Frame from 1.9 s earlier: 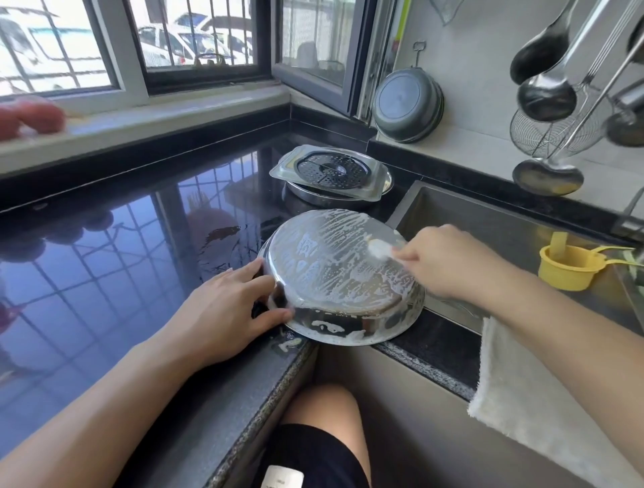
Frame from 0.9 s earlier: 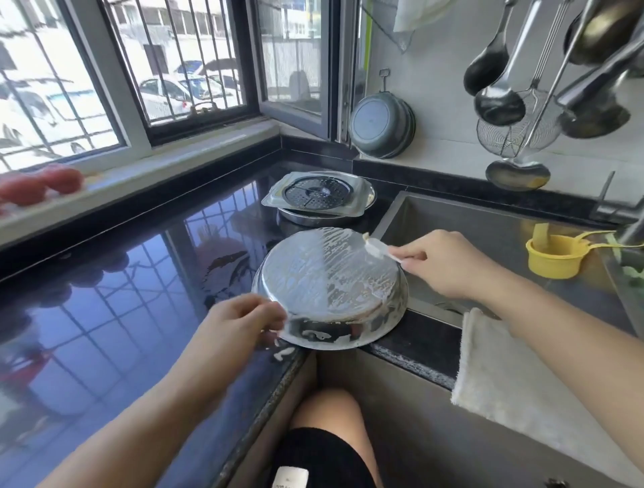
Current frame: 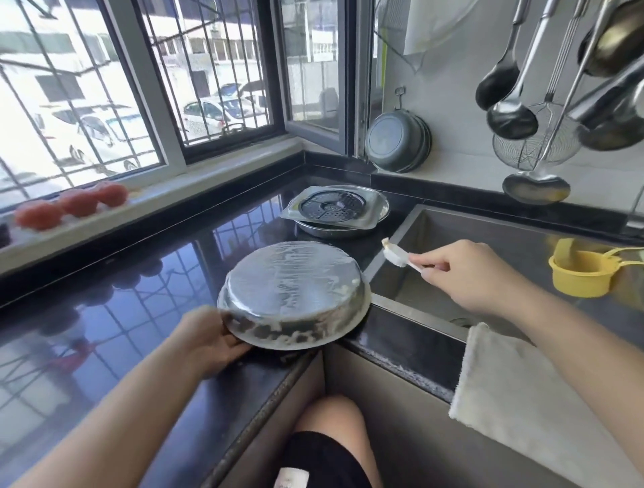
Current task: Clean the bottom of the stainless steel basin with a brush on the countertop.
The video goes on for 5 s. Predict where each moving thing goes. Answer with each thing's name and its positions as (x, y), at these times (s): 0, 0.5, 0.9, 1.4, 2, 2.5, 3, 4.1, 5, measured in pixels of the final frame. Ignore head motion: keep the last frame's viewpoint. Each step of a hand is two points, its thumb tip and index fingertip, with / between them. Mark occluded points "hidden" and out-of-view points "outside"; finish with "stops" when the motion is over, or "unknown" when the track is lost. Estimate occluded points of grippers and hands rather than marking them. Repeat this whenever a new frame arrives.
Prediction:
small white dish brush: (401, 259) (331, 262) (337, 269) (312, 305) (336, 300) (350, 316) (314, 337) (269, 327) (330, 325)
left hand: (233, 325)/(248, 313) (247, 277)/(239, 278) (250, 277)/(239, 281) (250, 275)/(235, 272) (249, 274)/(241, 272) (249, 274)/(245, 280) (248, 273)/(245, 281) (253, 275)/(241, 279) (252, 274)/(246, 281)
right hand: (426, 264)/(399, 254) (346, 261)/(330, 263) (347, 270)/(336, 273) (324, 307)/(307, 303) (353, 315)/(336, 300) (347, 346)/(347, 315) (307, 378)/(311, 339) (298, 379)/(278, 338) (338, 370)/(334, 329)

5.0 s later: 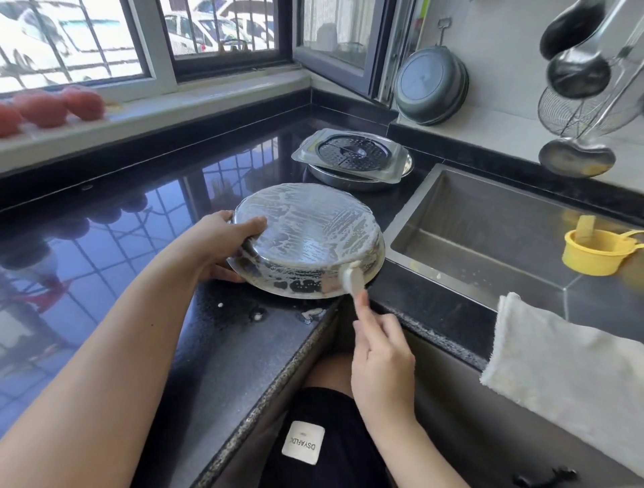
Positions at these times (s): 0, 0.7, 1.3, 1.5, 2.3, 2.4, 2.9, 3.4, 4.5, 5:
round stainless steel basin: (306, 238) (307, 241) (311, 246) (311, 247) (314, 248) (313, 250) (317, 253) (322, 254) (372, 203) (519, 197)
small white dish brush: (355, 283) (333, 280) (389, 224) (397, 248) (376, 201) (379, 213) (368, 202) (330, 188) (512, 152) (622, 211)
left hand: (268, 219)/(259, 227) (267, 218)/(260, 223) (269, 219)/(264, 223) (269, 218)/(261, 221) (268, 220)/(264, 220) (267, 221)/(264, 222) (271, 221)/(264, 219) (270, 220)/(255, 215) (317, 155)/(335, 157) (539, 187)/(543, 194)
right hand: (359, 329)/(363, 288) (354, 322)/(341, 275) (408, 232)/(385, 228) (413, 257)/(393, 249) (396, 204)/(373, 204) (398, 217)/(386, 219) (391, 204)/(370, 205) (345, 176)/(337, 178) (532, 176)/(514, 153) (613, 241)/(612, 217)

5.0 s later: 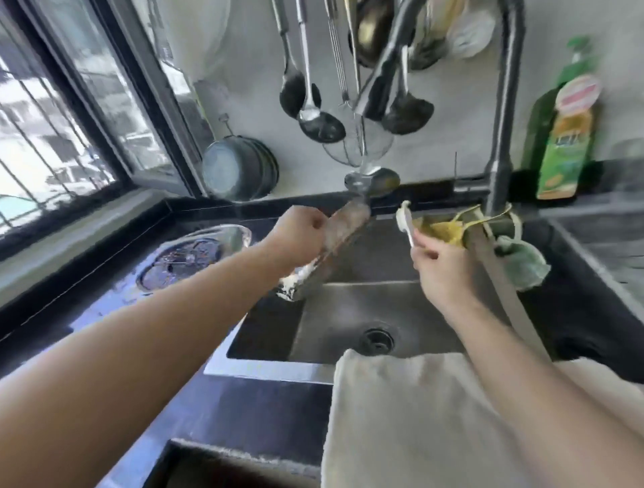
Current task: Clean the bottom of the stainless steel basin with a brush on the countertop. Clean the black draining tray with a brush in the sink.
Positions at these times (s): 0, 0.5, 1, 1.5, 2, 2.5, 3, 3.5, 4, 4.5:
round stainless steel basin: (327, 247) (361, 315) (364, 328) stops
small white dish brush: (406, 223) (404, 244) (397, 252) (257, 258) (274, 269) (339, 195) (380, 234) (349, 244) (353, 246) (369, 243)
black perforated draining tray: (181, 264) (181, 264) (181, 264) (181, 264) (181, 264) (263, 235) (364, 257) (382, 263) (381, 264) (375, 262)
left hand: (326, 237)/(328, 244) (374, 352)/(370, 347) (359, 311)/(357, 310) (208, 292)/(219, 290) (137, 301)/(149, 288) (221, 245)/(240, 226) (329, 264)/(326, 249) (351, 265)/(359, 245) (357, 278)/(363, 245) (354, 271)/(359, 240)
right hand: (416, 251)/(403, 231) (418, 261)/(408, 247) (413, 268)/(402, 251) (276, 272)/(262, 257) (290, 283)/(281, 273) (353, 213)/(341, 214) (397, 249)/(390, 220) (367, 264)/(352, 237) (373, 265)/(355, 239) (386, 263)/(371, 236)

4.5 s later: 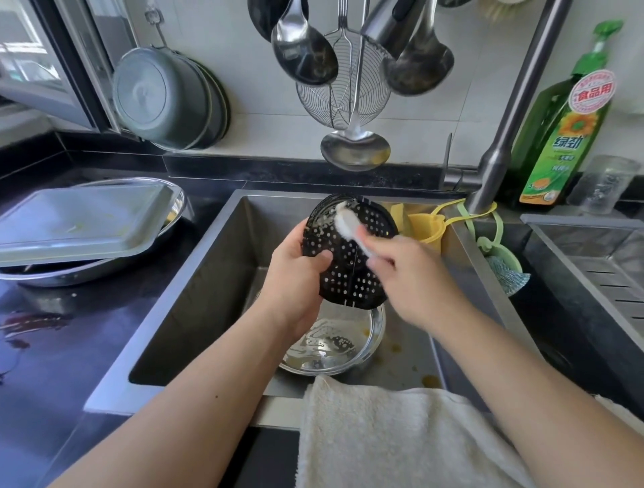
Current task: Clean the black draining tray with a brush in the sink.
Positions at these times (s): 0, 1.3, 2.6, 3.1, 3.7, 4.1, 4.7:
small white dish brush: (350, 227) (366, 215) (337, 242) (338, 230) (321, 247) (328, 244) (331, 248)
black perforated draining tray: (349, 252) (358, 264) (349, 254) (363, 262) (361, 247) (355, 253) (366, 271)
left hand: (328, 261)/(339, 222) (337, 268)/(350, 231) (318, 254)/(334, 230) (334, 261)/(351, 238) (326, 288)/(350, 238) (321, 236)/(355, 227) (299, 221)/(359, 243)
right hand: (369, 254)/(354, 217) (383, 242)/(370, 205) (363, 268)/(344, 232) (362, 259)/(345, 223) (352, 267)/(328, 239) (356, 265)/(329, 237) (359, 266)/(318, 248)

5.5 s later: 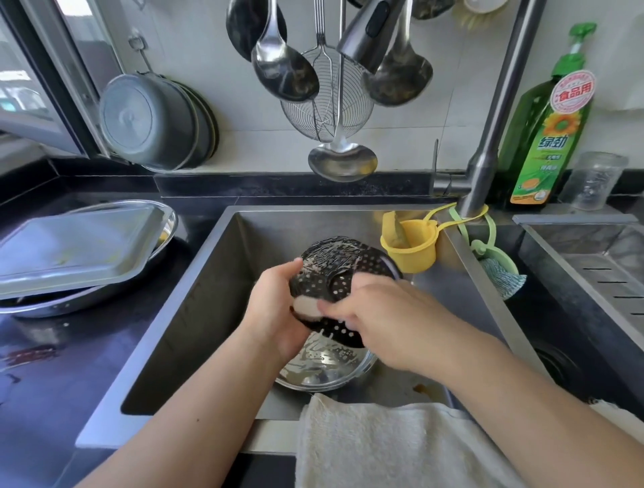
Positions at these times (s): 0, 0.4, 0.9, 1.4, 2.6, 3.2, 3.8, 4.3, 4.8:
small white dish brush: (310, 308) (336, 250) (352, 242) (342, 240) (317, 267) (304, 275) (337, 249) (330, 273) (339, 260)
black perforated draining tray: (344, 289) (293, 236) (305, 222) (298, 218) (301, 228) (304, 229) (314, 241) (303, 243) (331, 256)
left hand: (307, 267)/(333, 269) (285, 272)/(283, 254) (275, 232)/(299, 229) (273, 232)/(295, 222) (277, 238)/(302, 232) (275, 239)/(303, 234) (287, 243)/(313, 240) (273, 244)/(295, 243) (299, 244)/(324, 249)
right hand: (349, 314)/(298, 292) (367, 272)/(345, 242) (379, 269)/(358, 235) (367, 266)/(348, 235) (341, 294)/(313, 260) (333, 298)/(304, 270) (362, 271)/(338, 243) (361, 287)/(334, 263) (370, 281)/(347, 258)

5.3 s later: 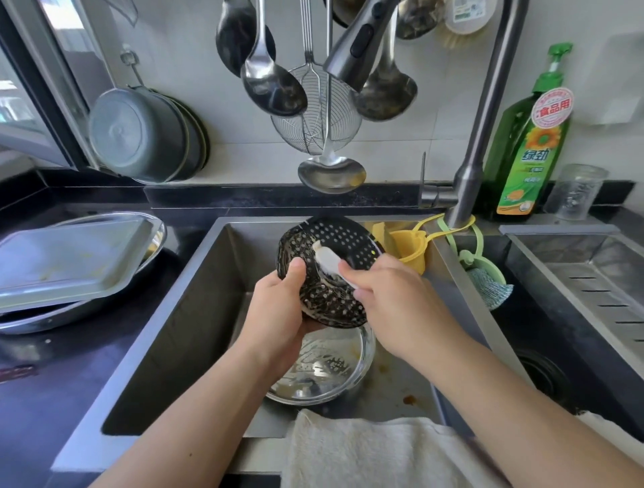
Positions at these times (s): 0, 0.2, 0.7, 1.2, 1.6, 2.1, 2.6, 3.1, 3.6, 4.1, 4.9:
small white dish brush: (330, 262) (326, 280) (338, 268) (367, 239) (322, 250) (374, 242) (341, 250) (335, 273) (346, 245) (395, 205) (402, 162)
black perforated draining tray: (330, 272) (311, 270) (317, 278) (334, 294) (332, 300) (333, 296) (326, 294) (316, 293) (338, 297) (292, 279) (284, 274)
left hand: (298, 263)/(323, 268) (279, 256)/(304, 262) (286, 262)/(305, 269) (299, 266)/(317, 265) (305, 269)/(324, 269) (300, 264)/(318, 264) (288, 262)/(307, 261) (282, 257)/(301, 261) (299, 261)/(318, 266) (252, 275)/(265, 270) (249, 276)/(260, 271)
right hand: (360, 284)/(336, 256) (358, 301)/(331, 275) (368, 285)/(345, 258) (384, 265)/(374, 224) (347, 282)/(330, 240) (389, 267)/(378, 229) (371, 271)/(352, 235) (371, 288)/(340, 262) (380, 265)/(354, 237) (416, 228)/(419, 237) (427, 191)/(430, 188)

